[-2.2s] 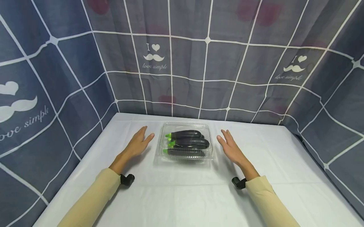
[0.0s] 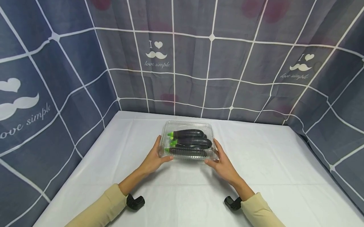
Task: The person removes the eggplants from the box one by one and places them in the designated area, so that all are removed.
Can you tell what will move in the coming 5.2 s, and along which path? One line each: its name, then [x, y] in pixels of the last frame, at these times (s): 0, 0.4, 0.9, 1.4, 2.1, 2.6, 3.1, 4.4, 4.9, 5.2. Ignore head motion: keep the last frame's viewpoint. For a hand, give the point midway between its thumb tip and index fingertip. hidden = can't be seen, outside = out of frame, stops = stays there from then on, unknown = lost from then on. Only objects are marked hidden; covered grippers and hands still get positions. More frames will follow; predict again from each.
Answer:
right hand: [208, 150] [208, 149] [209, 147] [210, 147] [212, 147] [211, 148] [210, 149] [211, 146] [205, 146] [200, 146]

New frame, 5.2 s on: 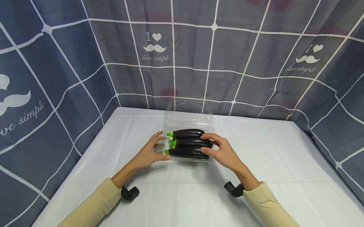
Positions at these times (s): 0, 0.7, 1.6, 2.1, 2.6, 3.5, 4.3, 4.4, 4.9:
dark purple eggplant: [186, 152] [186, 150] [188, 149] [188, 147] [188, 149] [190, 145] [200, 146] [201, 145] [205, 146]
right hand: [200, 144] [190, 149] [188, 152] [191, 151] [189, 152] [190, 154] [197, 153] [197, 153] [202, 150]

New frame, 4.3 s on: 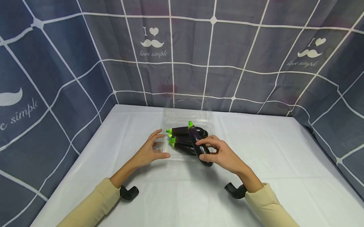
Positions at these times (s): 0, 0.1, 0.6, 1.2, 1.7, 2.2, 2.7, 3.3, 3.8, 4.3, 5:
dark purple eggplant: [200, 145] [201, 145] [204, 146] [208, 147] [218, 147] [224, 146] [225, 147] [226, 150] stops
right hand: [197, 151] [197, 152] [202, 149] [205, 148] [214, 146] [219, 146] [221, 146] [220, 150] [219, 150] [221, 148] [221, 147]

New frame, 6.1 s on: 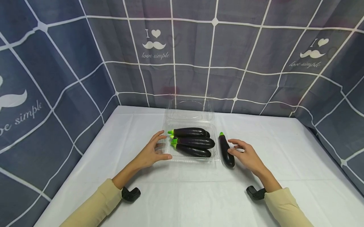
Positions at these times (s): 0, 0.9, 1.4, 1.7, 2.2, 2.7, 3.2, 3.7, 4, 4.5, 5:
dark purple eggplant: [195, 143] [195, 143] [195, 143] [194, 143] [193, 144] [193, 144] [193, 142] [195, 139] [198, 137] [204, 139] [208, 140]
right hand: [228, 146] [212, 140] [198, 138] [195, 139] [191, 144] [191, 145] [194, 142] [196, 137] [198, 135] [200, 139] [206, 141]

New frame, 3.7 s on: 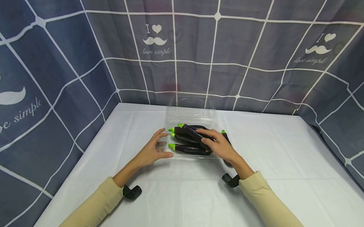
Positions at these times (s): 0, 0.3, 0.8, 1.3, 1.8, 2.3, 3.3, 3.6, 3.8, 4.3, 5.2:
dark purple eggplant: [197, 137] [200, 136] [205, 138] [209, 139] [216, 140] [225, 141] [241, 145] [241, 147] stops
right hand: [198, 135] [200, 133] [202, 137] [207, 140] [212, 141] [221, 142] [237, 144] [236, 146] [236, 147] [234, 147] [237, 145]

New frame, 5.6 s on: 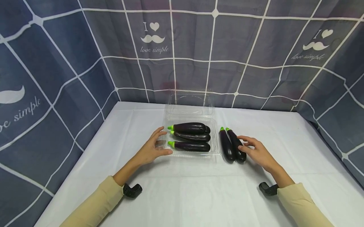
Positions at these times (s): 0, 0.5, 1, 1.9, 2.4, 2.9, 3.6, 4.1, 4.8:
right hand: [238, 142] [239, 137] [232, 136] [210, 131] [196, 127] [185, 126] [187, 130] stops

